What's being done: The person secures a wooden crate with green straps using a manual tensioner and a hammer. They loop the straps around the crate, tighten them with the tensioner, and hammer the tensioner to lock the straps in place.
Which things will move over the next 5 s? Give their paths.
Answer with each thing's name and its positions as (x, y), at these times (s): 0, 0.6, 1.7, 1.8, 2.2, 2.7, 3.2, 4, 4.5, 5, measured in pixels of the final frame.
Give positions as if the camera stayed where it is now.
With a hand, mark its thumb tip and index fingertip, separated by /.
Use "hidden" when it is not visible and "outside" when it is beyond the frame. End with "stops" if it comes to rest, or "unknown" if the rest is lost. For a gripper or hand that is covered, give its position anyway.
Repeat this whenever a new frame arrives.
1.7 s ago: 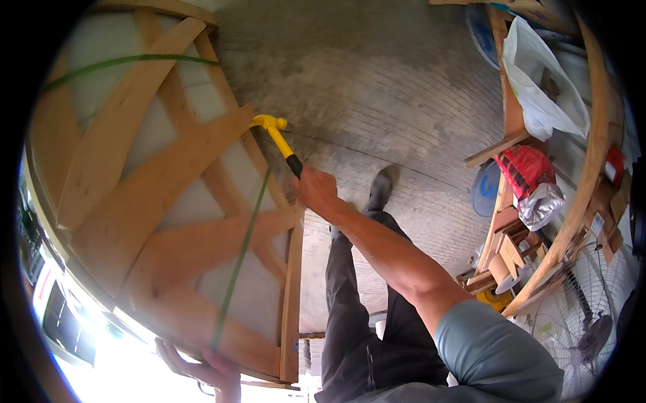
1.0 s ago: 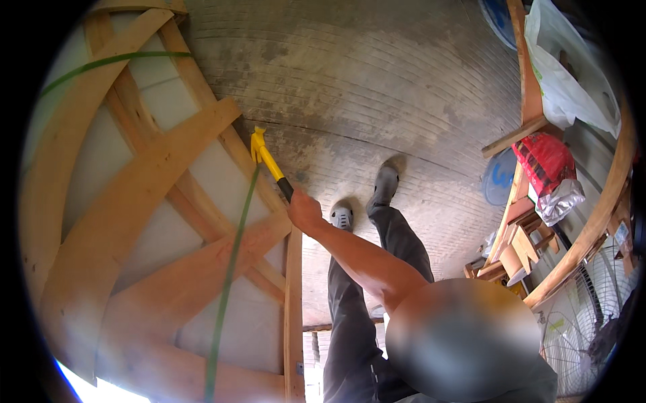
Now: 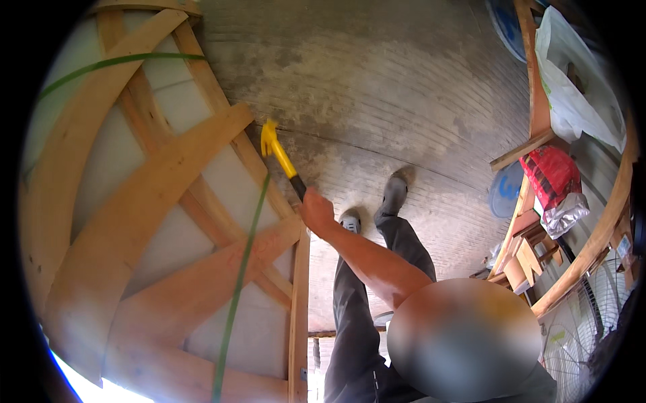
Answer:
yellow claw hammer with black grip: (284, 161) (308, 208) (353, 363) outside outside (235, 393) outside hidden hidden hidden
left hand: outside/(159, 396) outside/(164, 393) outside/(171, 401) outside (288, 398)/(287, 393) (319, 365)/(323, 360) (294, 364)/(297, 359) (244, 353)/(248, 351) (176, 340)/(179, 335) (146, 325)/(149, 322)
right hand: (307, 204)/(311, 200) (330, 231)/(333, 229) outside outside outside outside/(240, 399) (204, 397)/(208, 394) (172, 369)/(164, 369) stops

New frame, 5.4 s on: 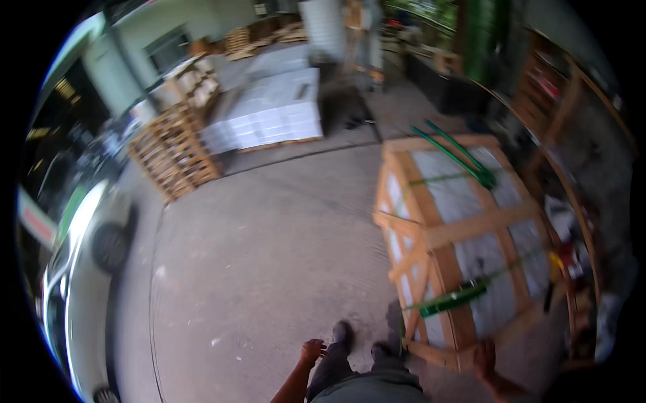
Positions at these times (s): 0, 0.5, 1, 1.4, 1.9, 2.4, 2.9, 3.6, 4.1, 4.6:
green strap tensioner: (451, 299) (451, 299) (462, 295) (469, 293) (458, 302) (469, 292) (455, 307) (471, 293) (458, 298) (458, 298)
left hand: (319, 342)/(323, 342) (391, 310)/(390, 316) (411, 316)/(412, 313) (429, 324)/(424, 324) (439, 317)/(425, 325) (439, 318)/(429, 325) (439, 318)/(428, 325) (434, 318)/(427, 319) (453, 267)/(449, 269) (472, 276)/(477, 273)
right hand: (476, 350)/(479, 343) (436, 331)/(451, 323) (435, 303)/(443, 300) (450, 299)/(456, 292) (518, 278)/(514, 274) (491, 285)/(493, 285) (523, 272)/(521, 275) (488, 281)/(488, 282) (468, 316)/(464, 315) (452, 327)/(446, 325)

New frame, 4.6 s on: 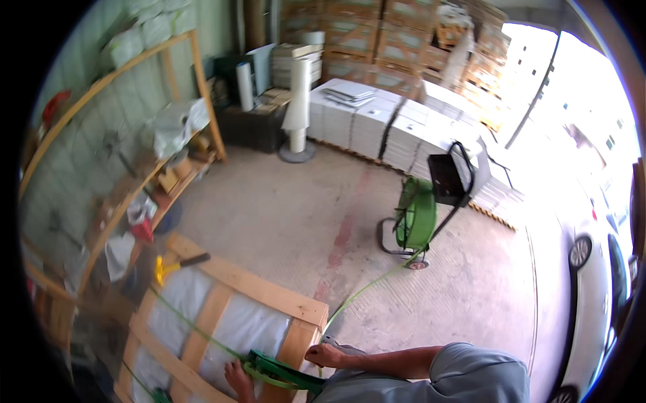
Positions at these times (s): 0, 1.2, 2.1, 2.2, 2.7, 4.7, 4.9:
long-handled green strap crimper: (161, 396) (161, 396) (161, 396) (161, 396) (161, 396) outside outside
green plastic strap: (194, 327) (194, 327) (210, 339) (210, 340) (208, 338) (189, 329) (189, 329)
left hand: (243, 368)/(236, 365) (250, 369)/(245, 366) (244, 359)/(249, 358) (244, 359)/(248, 357) (245, 359)/(249, 356) outside outside
right hand: (304, 358)/(305, 360) (263, 364)/(258, 363) (235, 349)/(240, 346) (235, 348)/(240, 347) (231, 350)/(237, 347) (344, 321)/(344, 322) (344, 322)/(343, 323)

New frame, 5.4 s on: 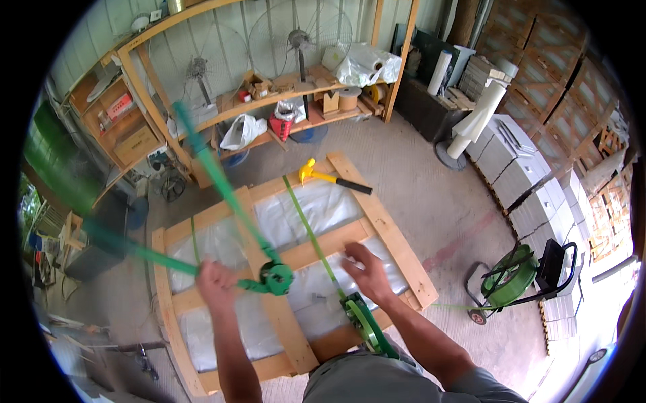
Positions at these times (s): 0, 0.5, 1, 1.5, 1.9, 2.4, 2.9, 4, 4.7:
long-handled green strap crimper: (247, 267) (344, 265) (342, 273) (341, 272) (344, 276) (364, 283) (372, 270) (366, 280) (469, 270)
left hand: (208, 259)/(213, 279) (259, 259)/(269, 278) (261, 277)/(273, 294) (269, 281)/(277, 293) (243, 292)/(251, 300) (158, 301)/(181, 309) (160, 299)/(180, 308) (162, 292)/(179, 291) unknown
right hand: (350, 262)/(354, 247) (399, 225)/(395, 237) (388, 236)/(385, 248) (389, 240)/(384, 251) (414, 229)/(411, 238) (464, 191)/(463, 200) (482, 178)/(475, 186) (477, 170)/(469, 180) (483, 231)/(485, 232)

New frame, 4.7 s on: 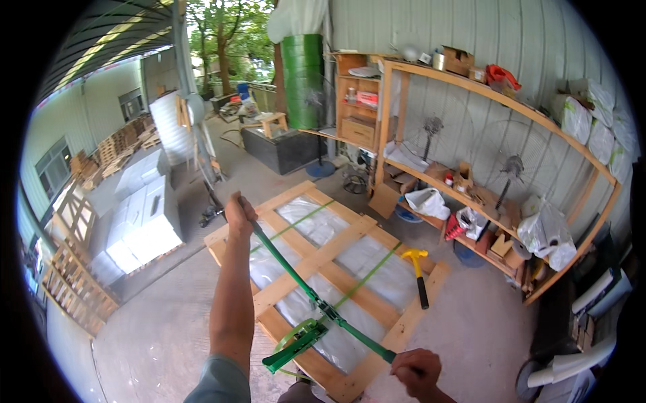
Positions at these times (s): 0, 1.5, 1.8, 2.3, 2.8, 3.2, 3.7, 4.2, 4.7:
long-handled green strap crimper: (325, 308) (323, 310) (335, 313) (352, 312) (378, 300) (371, 311) (364, 318) (360, 321) (348, 321)
right hand: (397, 363)/(398, 368) (424, 394)/(421, 398) outside outside (391, 375)/(398, 377) (388, 380)/(396, 379) (369, 387)/(376, 394) (352, 395)/(363, 402) (328, 397)/(336, 399)

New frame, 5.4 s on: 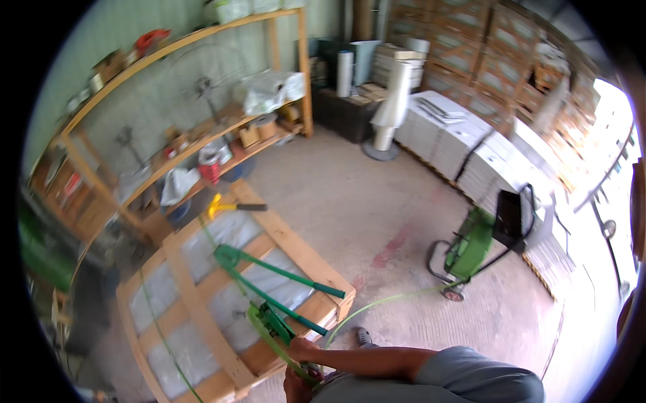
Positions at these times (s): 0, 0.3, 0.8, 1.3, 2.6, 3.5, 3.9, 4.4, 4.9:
green strap tensioner: (278, 328) (277, 326) (280, 326) (284, 325) (275, 313) (278, 306) (265, 339) (272, 342) (268, 343)
green plastic strap: (240, 286) (240, 286) (240, 286) (240, 286) (240, 286) (240, 286) (240, 286) (339, 284) (305, 306)
left hand: (294, 362)/(306, 366) (287, 351)/(303, 352) (293, 341)/(313, 343) (317, 363)/(310, 350) (293, 319)/(311, 310) (301, 327)/(310, 328) (278, 363)/(280, 367) (278, 373)/(275, 370) (270, 374)/(262, 372)
right hand: (286, 348)/(296, 348) (288, 350)/(294, 351) (299, 341)/(299, 344) (303, 348)/(312, 347) (299, 329)/(306, 323) (306, 337)/(307, 332) (313, 355)/(323, 358) (328, 299)/(325, 310) (290, 307)/(297, 313)

